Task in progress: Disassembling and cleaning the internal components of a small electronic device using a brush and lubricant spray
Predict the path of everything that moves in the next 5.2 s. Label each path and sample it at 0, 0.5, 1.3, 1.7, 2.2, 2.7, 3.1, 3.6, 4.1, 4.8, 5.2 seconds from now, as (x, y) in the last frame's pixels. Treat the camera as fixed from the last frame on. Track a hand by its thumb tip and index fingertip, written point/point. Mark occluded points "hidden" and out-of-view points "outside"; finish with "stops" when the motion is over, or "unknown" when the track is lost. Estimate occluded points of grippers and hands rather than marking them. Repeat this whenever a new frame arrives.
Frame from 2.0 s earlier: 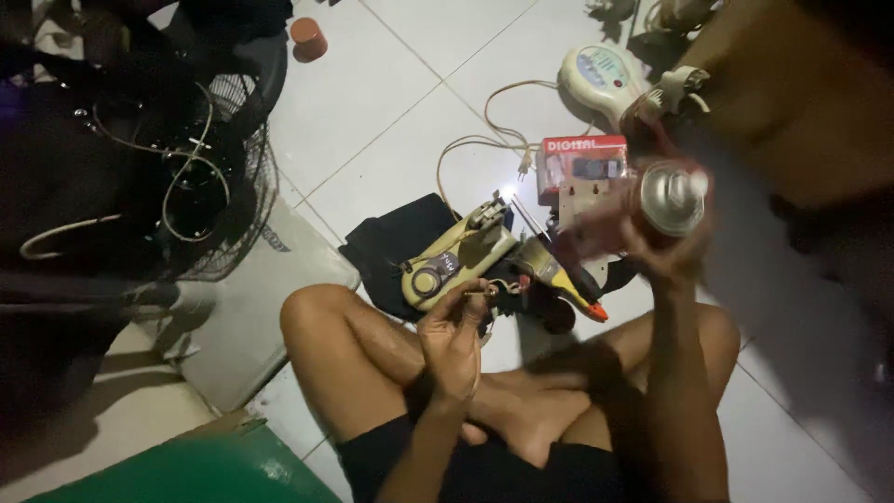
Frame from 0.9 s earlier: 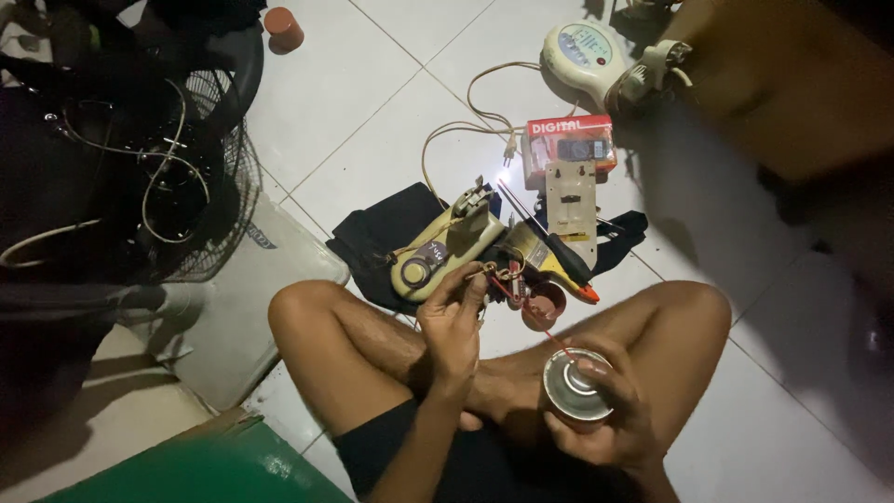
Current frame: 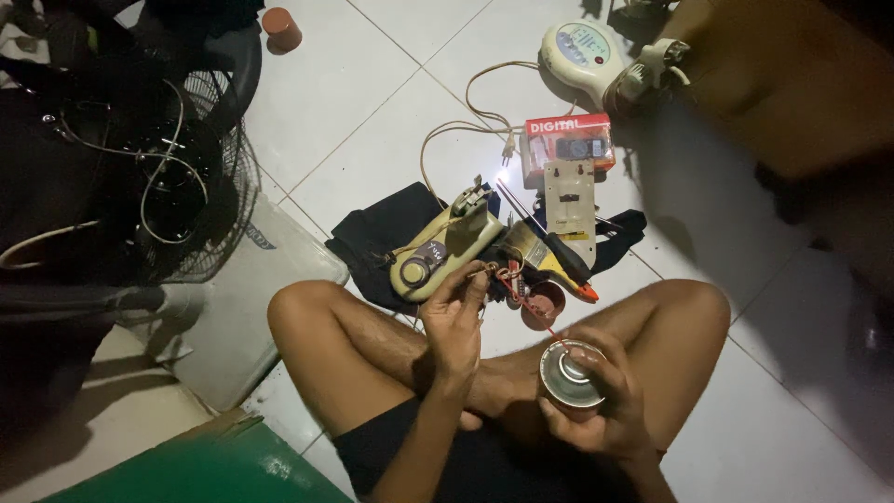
red aerosol spray can with straw: (573, 380) (572, 379) (577, 376) (585, 387) (575, 374) (574, 371) (579, 368) (580, 366) (555, 162) (474, 132) (478, 134)
small metal bolt: (483, 271) (483, 269) (486, 272) (484, 268) (487, 271) (490, 270) (492, 270) (493, 271) (477, 273) (476, 273) (472, 286)
left hand: (483, 280)/(478, 265) (483, 281)/(481, 263) (482, 279)/(478, 260) (479, 278)/(482, 264) (480, 278)/(483, 267) (484, 279)/(485, 268) (485, 277)/(487, 270) (482, 276)/(486, 272) (462, 268)/(470, 266) (484, 291)/(487, 267) (491, 296)/(477, 277)
right hand: (542, 405)/(573, 355) (543, 405)/(571, 353) (548, 404)/(583, 346) (590, 381)/(629, 327) (548, 392)/(580, 342) (546, 389)/(579, 339) (548, 383)/(587, 336) (551, 378)/(591, 332) (531, 166)/(590, 97) (462, 147)/(470, 95) (481, 148)/(497, 103)

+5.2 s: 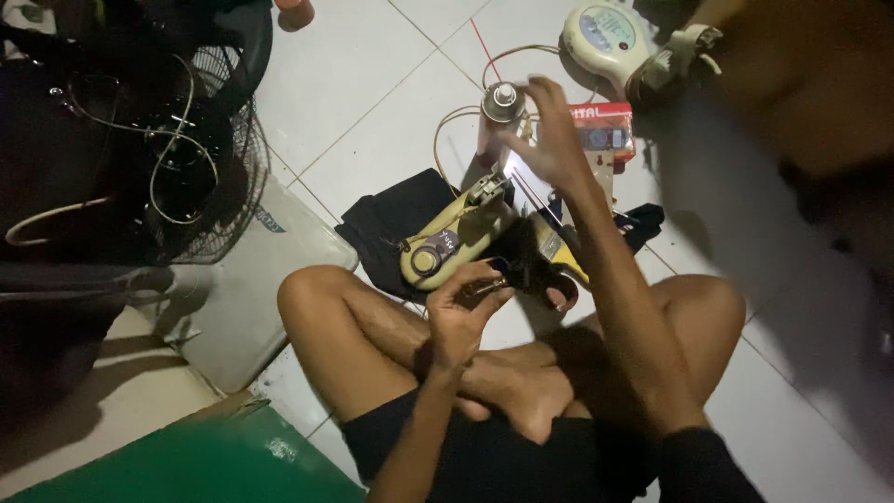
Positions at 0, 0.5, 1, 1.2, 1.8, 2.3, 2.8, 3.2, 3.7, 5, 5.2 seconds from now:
small metal bolt: (489, 286) (527, 305) (528, 297) (528, 296) (521, 301) (521, 303) (523, 311) (519, 310) (521, 311) (522, 304) (522, 295)
left hand: (508, 298)/(495, 278) (541, 308)/(532, 297) (543, 307)/(536, 289) (538, 299)/(537, 288) (531, 304)/(525, 293) (534, 309)/(529, 300) (539, 318)/(534, 307) (533, 315)/(519, 288) (534, 318)/(516, 288) (528, 309)/(517, 290) (538, 308)/(521, 279)
right hand: (502, 142)/(521, 95) (536, 313)/(541, 298) (543, 302)/(541, 289) (541, 305)/(541, 293) (546, 306)/(543, 292) (535, 300)/(537, 301) (546, 288)/(546, 330) (540, 307)/(541, 311) (547, 317)/(551, 307) (528, 316)/(530, 305) (540, 294)/(534, 280)

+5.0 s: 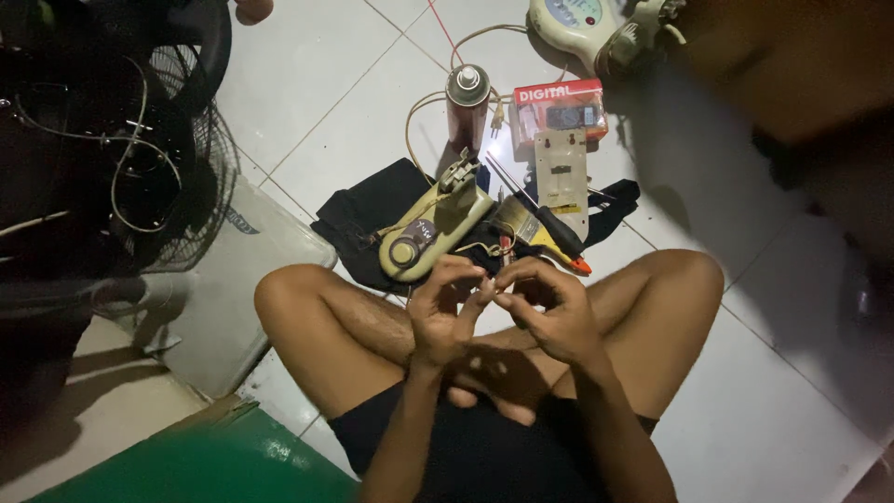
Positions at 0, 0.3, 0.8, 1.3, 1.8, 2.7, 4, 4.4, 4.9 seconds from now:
small metal bolt: (490, 286) (490, 277) (488, 281) (485, 289) (488, 288) (486, 287) (483, 285) (484, 279) (498, 260)
left hand: (496, 291)/(484, 272) (504, 289)/(488, 261) (500, 286)/(495, 274) (499, 294)/(494, 281) (501, 293)/(496, 281) (498, 291)/(493, 280) (494, 288)/(489, 280) (485, 277)/(479, 275) (468, 275)/(511, 253)
right hand: (498, 298)/(500, 287) (509, 275)/(503, 261) (505, 289)/(507, 276) (499, 301)/(505, 278) (508, 290)/(506, 283) (502, 302)/(512, 264) (500, 291)/(506, 276) (490, 291)/(500, 264) (504, 271)/(514, 266)

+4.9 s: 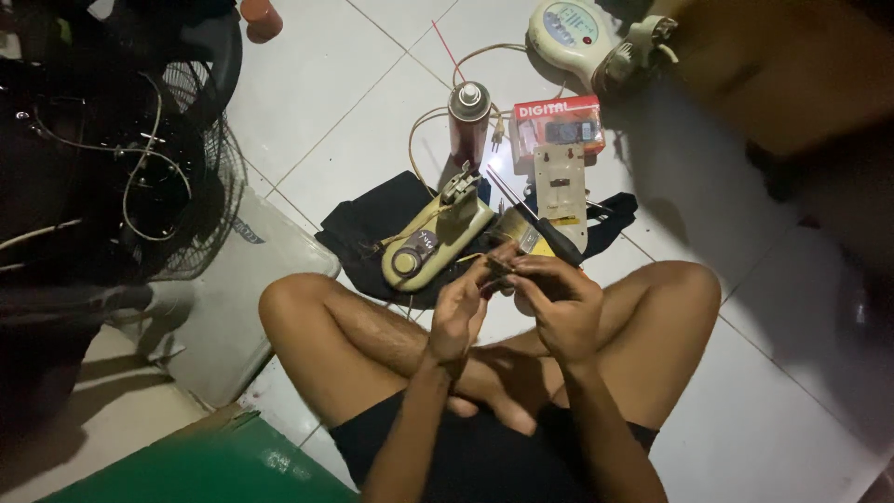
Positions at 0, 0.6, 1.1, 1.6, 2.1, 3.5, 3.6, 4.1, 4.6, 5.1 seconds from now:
small metal bolt: (500, 265) (508, 261) (506, 264) (505, 268) (513, 260) (492, 283) (489, 291) (506, 267) (485, 291) (516, 252)
left hand: (471, 279)/(513, 258) (471, 276)/(497, 260) (464, 267)/(495, 247) (484, 269)/(495, 242) (466, 261)/(504, 242) (435, 254)/(491, 226) (426, 244)/(490, 217) (418, 241)/(499, 209) (424, 239)/(497, 210) (499, 262)/(500, 234)
right hand: (506, 276)/(516, 272) (514, 272)/(525, 268) (509, 276)/(521, 275) (513, 282)/(525, 278) (518, 276)/(530, 273) (496, 294)/(511, 289) (495, 304)/(509, 297) (515, 279)/(527, 270) (494, 303)/(506, 292) (531, 263)/(542, 262)

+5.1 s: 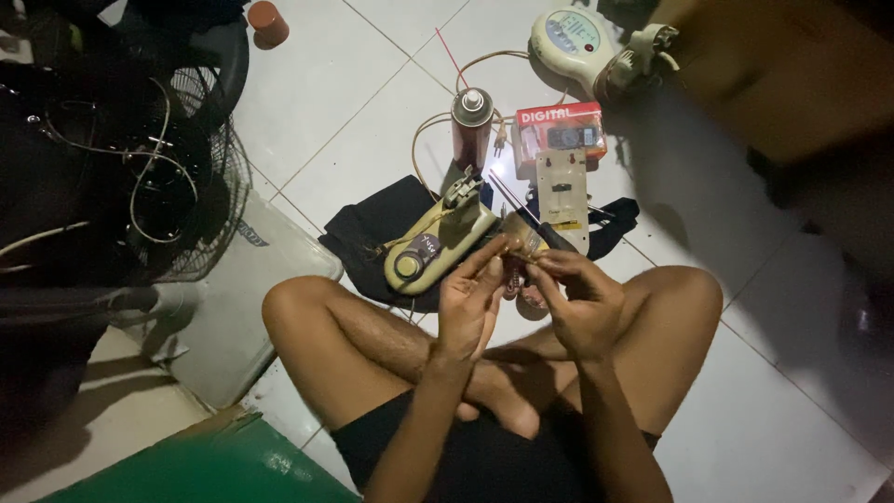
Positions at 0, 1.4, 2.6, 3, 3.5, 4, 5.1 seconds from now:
small metal bolt: (518, 256) (469, 272) (391, 214) (392, 217) (393, 221) stops
beige fan base housing with dial: (439, 240) (439, 240) (439, 240) (443, 235) (471, 238) (483, 260) (486, 283)
left hand: (501, 265)/(502, 238) (466, 267)/(468, 265) (405, 224)/(397, 209) (456, 242)/(430, 194) (470, 222)/(446, 206) (480, 222)/(467, 237) (491, 264)/(455, 219)
right hand: (533, 266)/(544, 265) (515, 283)/(512, 278) (489, 300)/(488, 292) (488, 302)/(487, 295) (501, 299)/(499, 293) (520, 312)/(545, 275) (524, 321)/(538, 289)

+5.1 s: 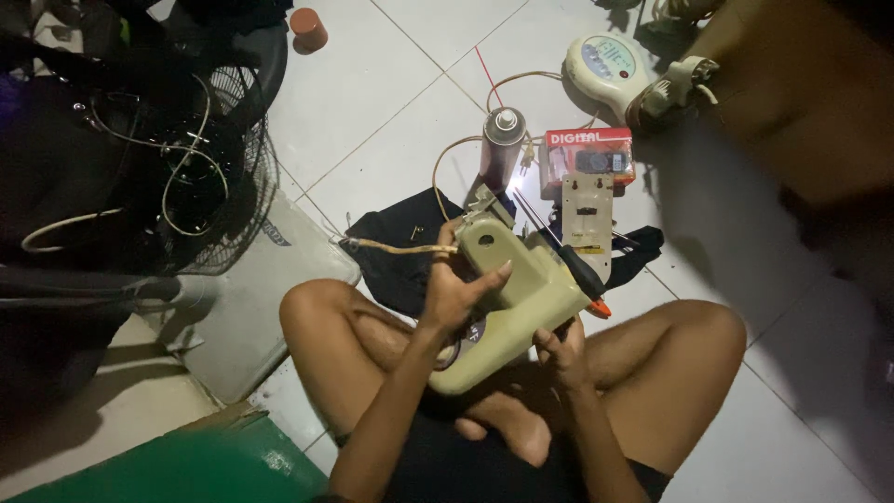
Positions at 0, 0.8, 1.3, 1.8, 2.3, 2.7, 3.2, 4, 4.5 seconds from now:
beige fan base housing with dial: (511, 296) (459, 281) (464, 267) (473, 272) (474, 262) (473, 265) (477, 268) stops
black-handled screwdriver: (566, 256) (569, 252) (564, 247) (585, 231) (550, 270) (517, 279) (488, 298) (551, 248) (475, 309)
left hand: (515, 276)/(481, 228) (456, 228)/(450, 221) (464, 226)/(458, 218) (483, 232)/(477, 223) (479, 233)/(471, 225) (480, 236)/(475, 216) (485, 240)/(478, 229) (486, 251)/(480, 232) (490, 251)/(477, 244)
right hand: (541, 335)/(556, 304) (590, 288)/(600, 275) (580, 280)/(600, 270) (586, 230)/(609, 229) (566, 291)/(570, 275) (528, 305)/(534, 286) (496, 322)/(503, 304) (588, 243)/(590, 253) (482, 340)/(470, 316)

